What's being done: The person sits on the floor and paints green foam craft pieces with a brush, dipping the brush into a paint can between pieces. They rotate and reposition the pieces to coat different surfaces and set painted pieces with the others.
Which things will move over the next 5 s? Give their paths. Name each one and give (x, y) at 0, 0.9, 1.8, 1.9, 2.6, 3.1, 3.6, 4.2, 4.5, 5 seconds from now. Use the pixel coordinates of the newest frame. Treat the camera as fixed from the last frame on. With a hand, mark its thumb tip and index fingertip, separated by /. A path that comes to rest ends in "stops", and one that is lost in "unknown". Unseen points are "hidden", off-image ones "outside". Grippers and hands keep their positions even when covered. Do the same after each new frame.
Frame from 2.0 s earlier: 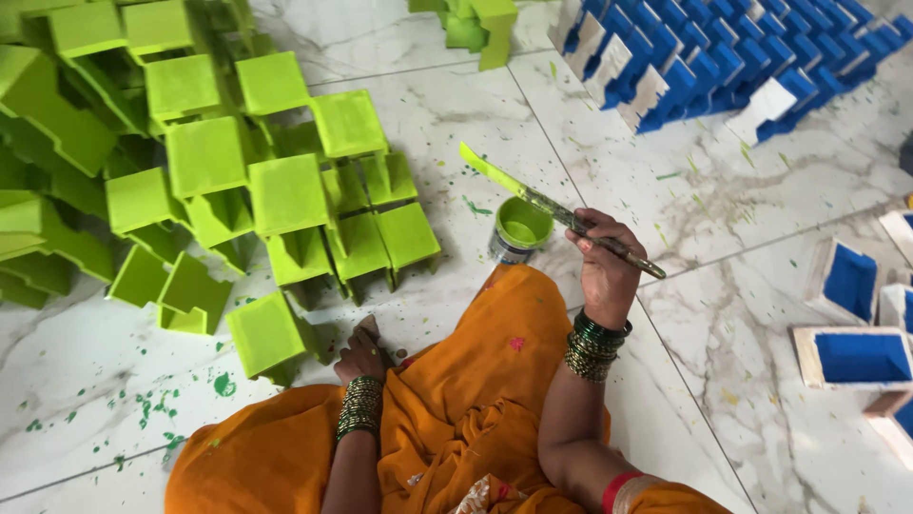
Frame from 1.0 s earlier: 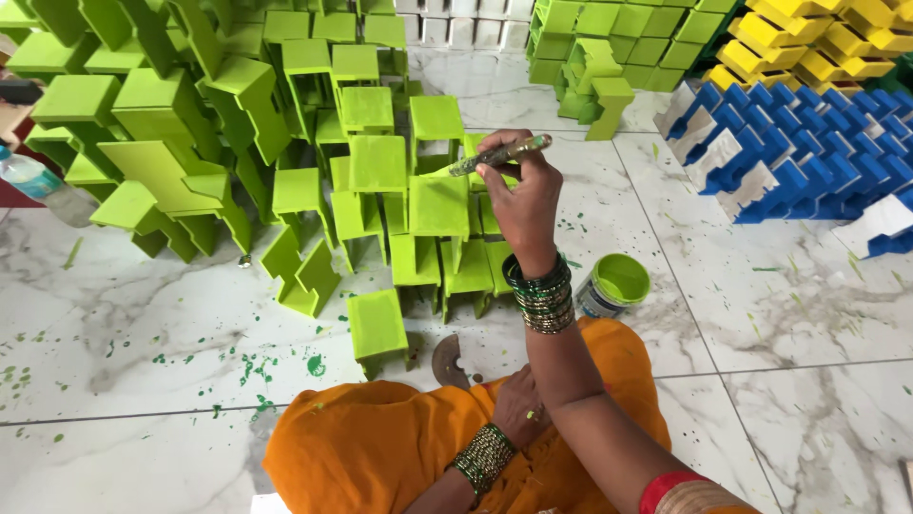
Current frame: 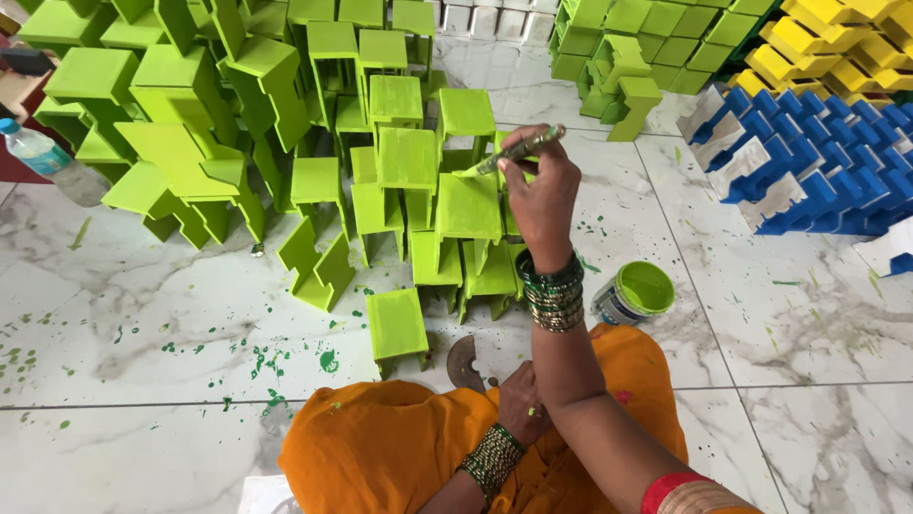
paintbrush: (506, 154) (561, 187) (517, 176) (516, 183) (553, 201) (560, 214) (693, 276) (721, 293) (690, 297) (680, 318)
left hand: (564, 398)/(559, 377) (572, 419)/(569, 386) (573, 420)/(570, 395) (573, 422)/(572, 396) (578, 431)/(576, 402) (575, 434)/(577, 405) (574, 463)/(590, 424) (575, 434)/(584, 405) (535, 415)/(529, 372) (531, 420)/(518, 382)
right hand: (500, 156)/(509, 142) (548, 190)/(559, 175) (504, 177)/(513, 163) (504, 184)/(512, 172) (543, 200)/(552, 188) (551, 217)/(560, 204) (685, 261)/(721, 263) (726, 289)/(738, 288) (683, 302)/(706, 295) (677, 307)/(690, 305)

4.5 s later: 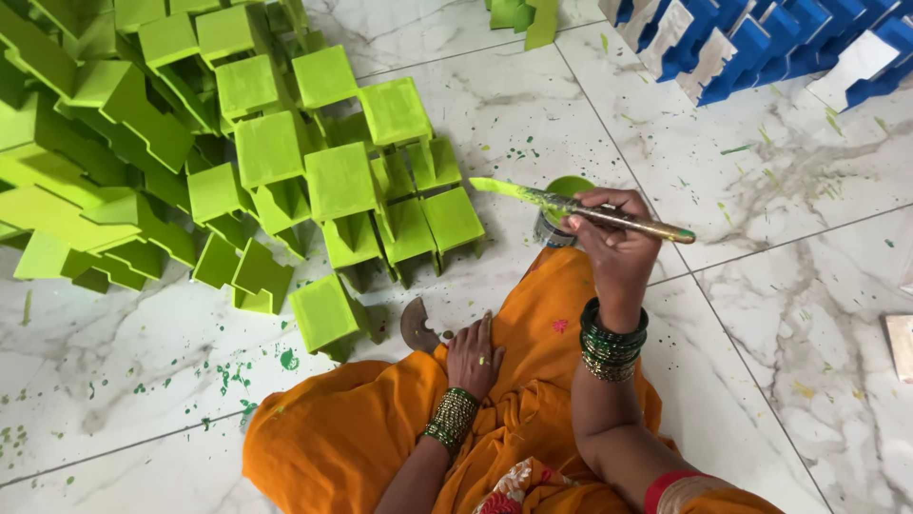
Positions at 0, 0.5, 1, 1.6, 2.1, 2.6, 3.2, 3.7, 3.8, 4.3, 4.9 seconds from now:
paintbrush: (578, 208) (587, 228) (549, 222) (575, 217) (576, 217) (578, 219) (579, 216) (583, 217) (583, 216) (510, 220) (485, 249)
left hand: (501, 349)/(486, 312) (500, 354)/(481, 323) (481, 320)/(470, 306) (419, 270)/(429, 268) (420, 266)/(432, 264) (416, 266)/(438, 255) (413, 257)/(432, 248) (421, 252)/(431, 239) (420, 253)/(430, 242) (480, 290)/(474, 274) (523, 311)/(502, 286)
right hand: (574, 216)/(591, 203) (582, 218)/(594, 213) (543, 226)/(546, 216) (575, 218)/(579, 208) (575, 220)/(579, 210) (577, 220)/(581, 210) (578, 220)/(582, 211) (582, 219)/(585, 210) (582, 218)/(585, 210) (509, 229)/(511, 215) (483, 258)/(485, 242)

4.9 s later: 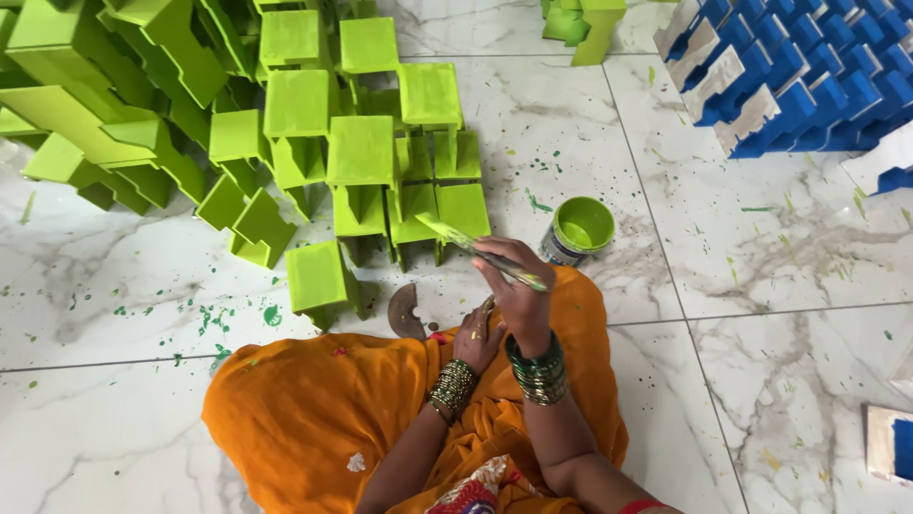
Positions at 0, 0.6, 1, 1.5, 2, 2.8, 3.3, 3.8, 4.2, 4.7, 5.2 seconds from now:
paintbrush: (481, 251) (466, 267) (455, 239) (457, 242) (518, 227) (524, 225) (512, 237) (521, 241) (550, 239) (580, 240) (583, 240)
left hand: (507, 321)/(492, 293) (503, 321)/(494, 294) (508, 324)/(498, 294) (505, 322)/(494, 294) (505, 321)/(493, 291) (503, 322)/(489, 292) (500, 321)/(488, 311) (406, 304)/(404, 293) (323, 304)/(323, 298) (282, 292)/(292, 294) (296, 253)/(302, 245)
right hand: (477, 260)/(483, 244) (464, 275)/(471, 258) (466, 251)/(476, 235) (475, 254)/(482, 240) (528, 239)/(538, 228) (528, 236)/(535, 225) (512, 243)/(515, 231) (520, 244)/(523, 234) (548, 241)/(554, 232) (579, 240)/(588, 232) (581, 238)/(588, 229)

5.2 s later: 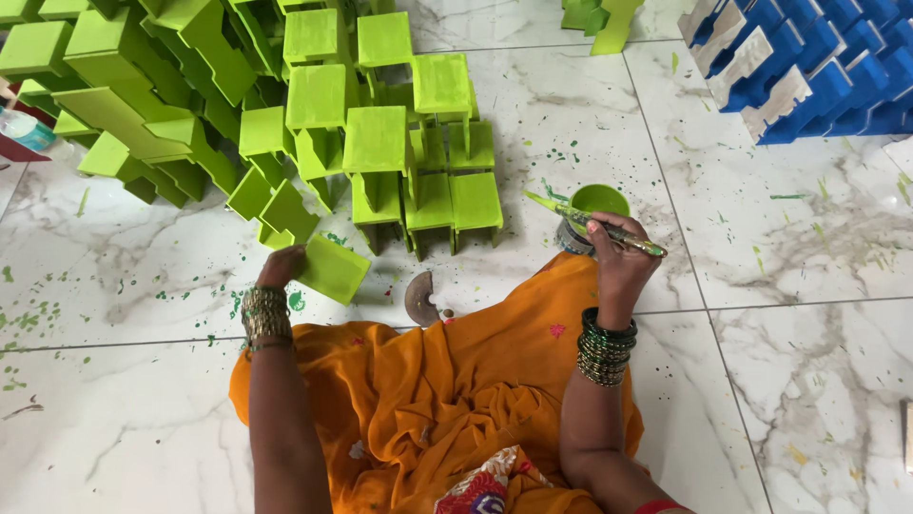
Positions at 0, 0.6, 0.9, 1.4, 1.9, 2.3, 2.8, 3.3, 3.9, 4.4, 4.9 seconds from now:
green foam craft piece: (331, 268) (329, 254) (329, 252) (317, 241) (323, 211) (325, 211) (326, 207) stops
green foam craft piece: (274, 207) (274, 207) (274, 207) (274, 207) (274, 207) (274, 207) (274, 207) (274, 207) (274, 207) (275, 211) (260, 261)
left hand: (317, 240)/(323, 234) (264, 246)/(260, 235) (337, 277)/(342, 272) (305, 252)/(310, 245) (308, 217)/(318, 215) (316, 226)/(324, 222) (318, 216)/(326, 218) (323, 217)/(328, 213) (269, 223)/(254, 225) (279, 219)/(273, 221) (245, 249)/(245, 254)

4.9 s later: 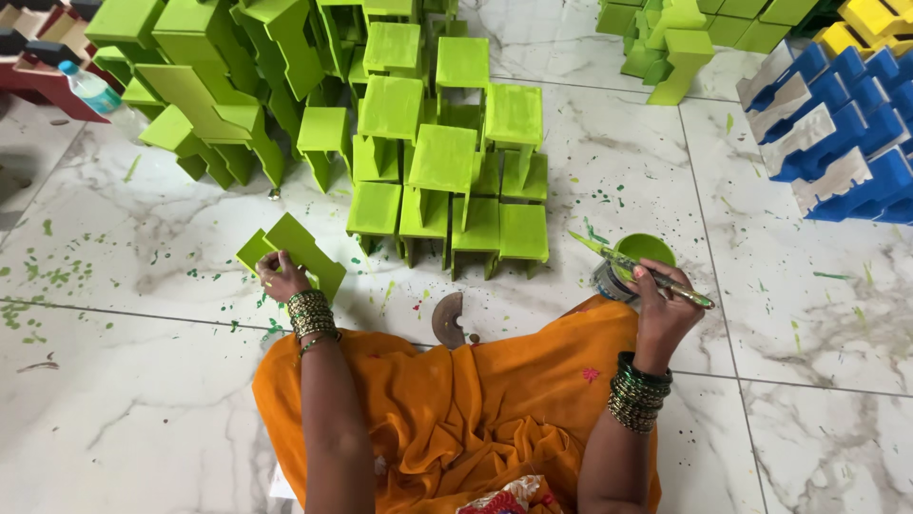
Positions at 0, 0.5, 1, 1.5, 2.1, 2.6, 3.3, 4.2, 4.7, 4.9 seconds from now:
paintbrush: (639, 268) (658, 274) (653, 273) (666, 276) stops
green foam craft piece: (292, 257) (304, 263) (292, 261) (289, 256) (293, 251) (287, 256) (310, 194) (369, 173) stops
left hand: (278, 242)/(277, 247) (262, 250)/(266, 253) (310, 253)/(281, 270) (317, 254)/(305, 259) (303, 259)/(296, 248) (289, 252)/(285, 252) (256, 220)/(272, 208) (331, 187)/(346, 180) (327, 196)/(347, 185) (325, 213)/(344, 205)
right hand: (641, 267)/(646, 261) (659, 272)/(666, 266) (656, 270)/(661, 264) (668, 274)/(674, 268) stops

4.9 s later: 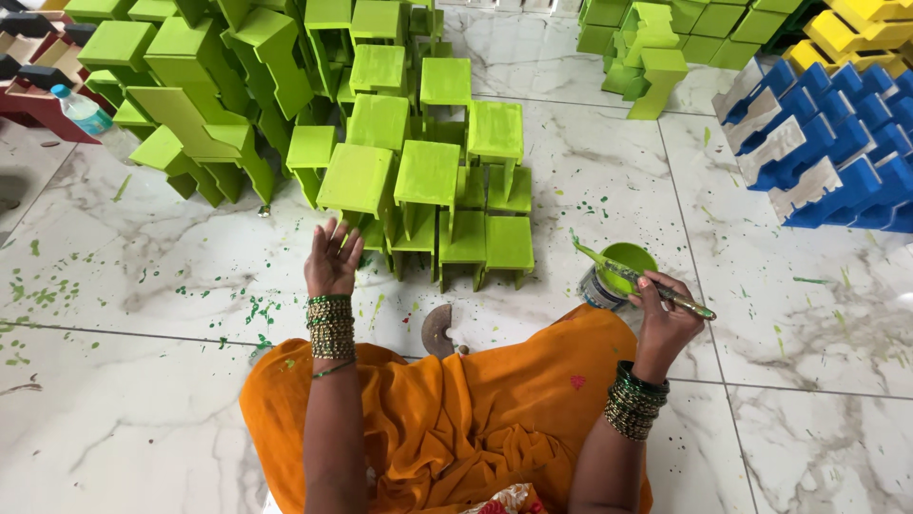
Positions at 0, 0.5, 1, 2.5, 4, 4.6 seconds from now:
paintbrush: (643, 281) (654, 275) (628, 268) (614, 266) (618, 282) (557, 270)
left hand: (314, 228)/(333, 220) (325, 190)/(326, 190) (351, 197)/(350, 187) (351, 217)/(346, 185) (384, 318)/(378, 299) (424, 347)/(423, 329)
right hand: (645, 278)/(650, 272) (659, 280)/(668, 271) (630, 271)/(638, 265) (617, 269)/(622, 260) (619, 287)/(636, 285) (547, 273)/(556, 261)

